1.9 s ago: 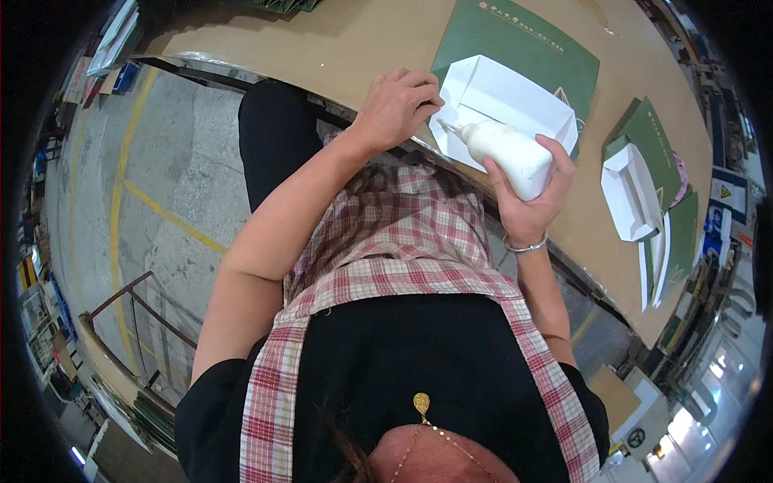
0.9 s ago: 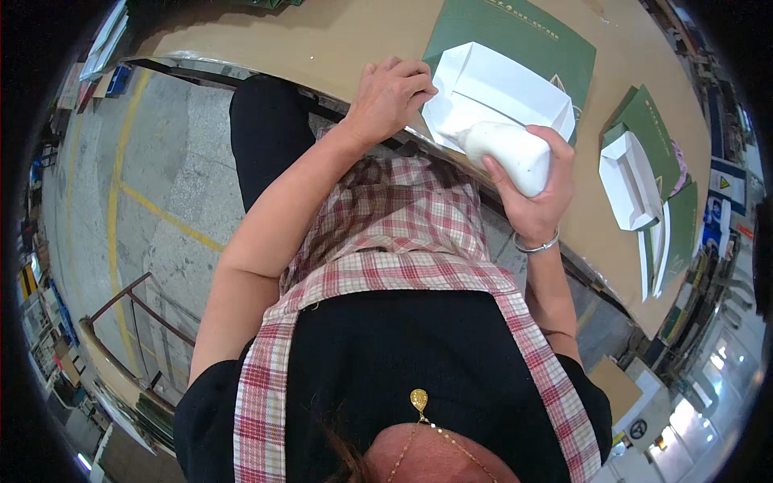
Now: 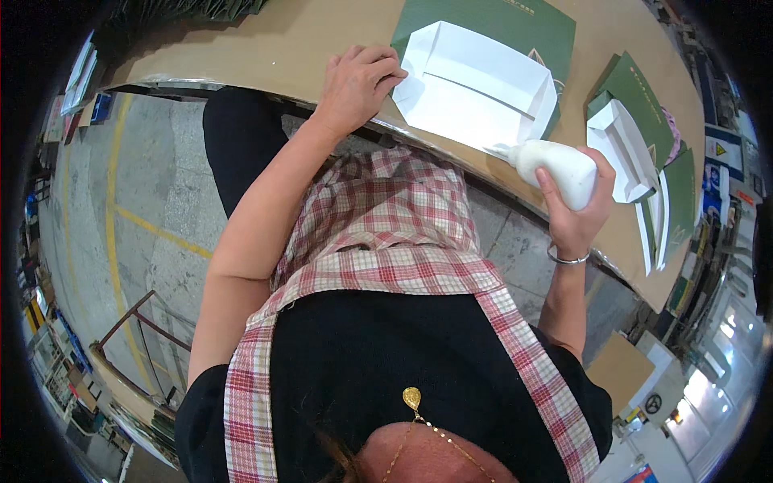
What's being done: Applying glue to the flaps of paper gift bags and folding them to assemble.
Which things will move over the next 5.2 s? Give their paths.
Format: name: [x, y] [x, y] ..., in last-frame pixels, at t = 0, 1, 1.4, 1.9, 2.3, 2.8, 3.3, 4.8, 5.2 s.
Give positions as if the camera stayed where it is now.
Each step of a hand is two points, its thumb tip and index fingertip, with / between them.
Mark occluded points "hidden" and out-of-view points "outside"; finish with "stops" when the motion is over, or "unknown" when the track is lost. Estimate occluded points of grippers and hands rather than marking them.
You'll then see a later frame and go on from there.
white glue bottle: [553, 170] [574, 153] [586, 198] [568, 196] [555, 199] [518, 177] [599, 167] hidden [603, 189]
left hand: [395, 80]/[398, 74] [489, 119]/[512, 118] [503, 127]/[519, 119] [503, 123]/[520, 120] [511, 119]/[516, 118] [512, 116]/[510, 119] [510, 117]/[510, 119] [395, 63]/[422, 29] [397, 62]/[420, 38]
right hand: [541, 169]/[582, 148] [591, 162]/[593, 151] [579, 198]/[623, 199] [555, 194]/[600, 190] [540, 200]/[586, 192] [501, 179]/[548, 162] [595, 163]/[641, 150] [537, 112]/[538, 89] [541, 116]/[532, 83]

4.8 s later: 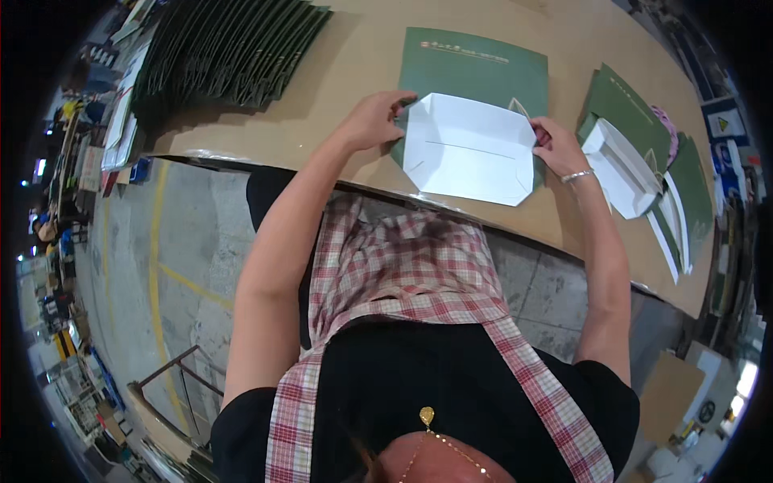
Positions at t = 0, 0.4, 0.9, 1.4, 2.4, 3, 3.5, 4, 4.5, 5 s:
green paper gift bag: [473, 106] [469, 104] [473, 105] [472, 107] [477, 129] [480, 130] [483, 127] [485, 132] [504, 141] [483, 107]
left hand: [400, 134]/[416, 98] [401, 133]/[416, 108] [400, 133]/[406, 104] [403, 132]/[413, 110] [394, 197]/[389, 174] [396, 187]/[389, 178] [414, 174]/[441, 156] [444, 182]/[467, 166] [470, 231]/[488, 187] [432, 129]/[438, 104]
right hand: [534, 152]/[530, 129] [536, 155]/[521, 126] [548, 159]/[548, 123] [551, 159]/[551, 116] [520, 229]/[524, 184] [525, 218]/[528, 187] [520, 204]/[533, 192] [524, 198]/[554, 184] [536, 223]/[558, 203] [529, 169]/[531, 143]

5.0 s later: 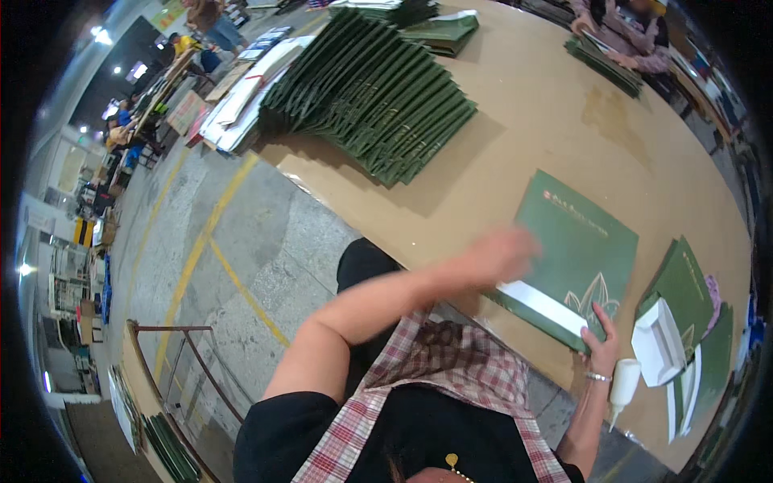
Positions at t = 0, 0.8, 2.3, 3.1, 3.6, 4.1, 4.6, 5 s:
white glue bottle: [624, 384] [624, 384] [624, 384] [568, 357] [539, 325] [529, 329] [616, 389] [607, 367]
green paper gift bag: [569, 261] [451, 137] hidden hidden hidden hidden hidden hidden
green paper gift bag: [673, 308] [673, 308] [538, 236] [556, 273] [557, 272] [556, 272] [551, 277] [548, 276]
stack of folded green bags: [366, 97] [376, 96] [370, 186] stops
left hand: [524, 273]/[536, 252] [426, 157]/[445, 145] [473, 246]/[479, 235] [498, 275]/[497, 271] [496, 278]/[499, 272] stops
right hand: [585, 329]/[595, 305] [416, 163]/[444, 155] [596, 366]/[640, 333] [536, 363]/[598, 354] [518, 331]/[555, 317] [513, 335]/[545, 323] [595, 388]/[637, 399] [589, 367]/[628, 369]

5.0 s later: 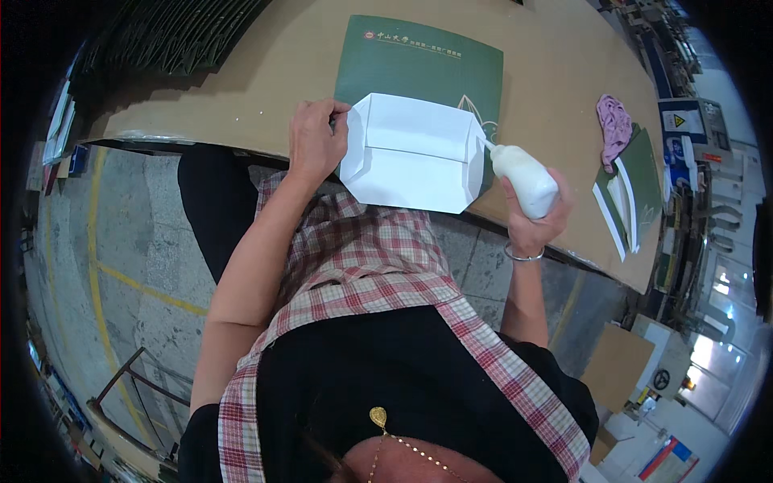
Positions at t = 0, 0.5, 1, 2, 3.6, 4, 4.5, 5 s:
white glue bottle: [524, 180] [535, 176] [536, 170] [430, 166] [479, 183] [528, 199] [544, 209] [530, 210]
green paper gift bag: [417, 106] [421, 101] [426, 93] [420, 80] [429, 84] stops
left hand: [342, 117]/[346, 111] [345, 109]/[347, 104] [353, 99]/[354, 95] [349, 143]/[353, 138] [354, 128]/[359, 126] [352, 122]/[358, 121] [454, 166]/[490, 145] [457, 151]/[478, 145]
right hand: [502, 181]/[553, 171] [511, 177]/[563, 168] [516, 169]/[566, 160] [408, 177]/[463, 140] [459, 188]/[500, 156] [514, 200]/[553, 182] [533, 204]/[573, 201] [514, 207]/[559, 197]

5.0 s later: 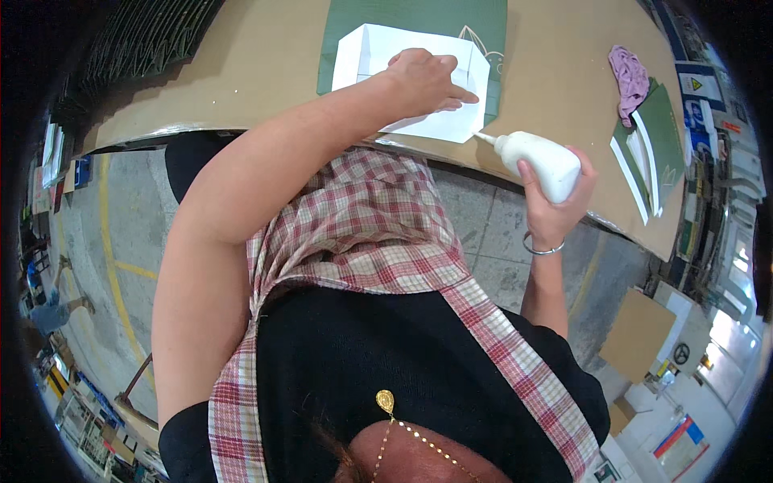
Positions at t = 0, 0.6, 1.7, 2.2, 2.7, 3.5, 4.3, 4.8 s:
white glue bottle: [539, 163] [500, 158] [460, 128] [609, 155] [520, 122] [528, 132] hidden hidden
green paper gift bag: [414, 40] [414, 36] [419, 39] [418, 35] [418, 36] [418, 36] [443, 25] [393, 12]
left hand: [454, 103]/[478, 96] [444, 94]/[476, 100] [436, 89]/[470, 101] [437, 79]/[475, 101] [436, 79]/[477, 99] [438, 81]/[476, 99] [501, 106]/[486, 82] [462, 74]/[453, 52]
right hand: [520, 161]/[570, 149] [478, 163]/[530, 138] [440, 139]/[479, 95] [597, 148]/[634, 126] [512, 125]/[565, 95] [514, 132]/[559, 106] [427, 49]/[425, 11] [295, 50]/[284, 29]

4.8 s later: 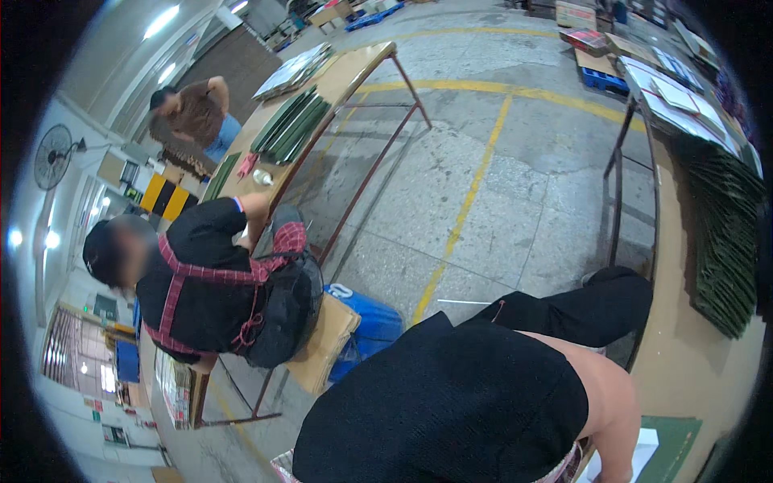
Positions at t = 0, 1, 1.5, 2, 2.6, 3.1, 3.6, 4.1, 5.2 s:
green paper gift bag: [658, 450] [636, 470] [628, 464] [620, 467] [621, 468] [618, 471] [619, 473] [625, 468] [686, 381]
stack of folded green bags: [717, 229] [717, 229] [717, 229] [717, 229] [717, 229] [717, 229] [717, 229] [717, 229] [737, 234]
left hand: outside [645, 418]/[652, 427] [615, 405]/[625, 424] [600, 409]/[612, 417] [598, 407]/[612, 415] [601, 424]/[603, 451] [559, 467]/[588, 479] [570, 460]/[599, 475] [740, 330]/[743, 331]
right hand: [661, 378]/[677, 367] outside outside outside outside outside outside outside [655, 427]/[679, 442]

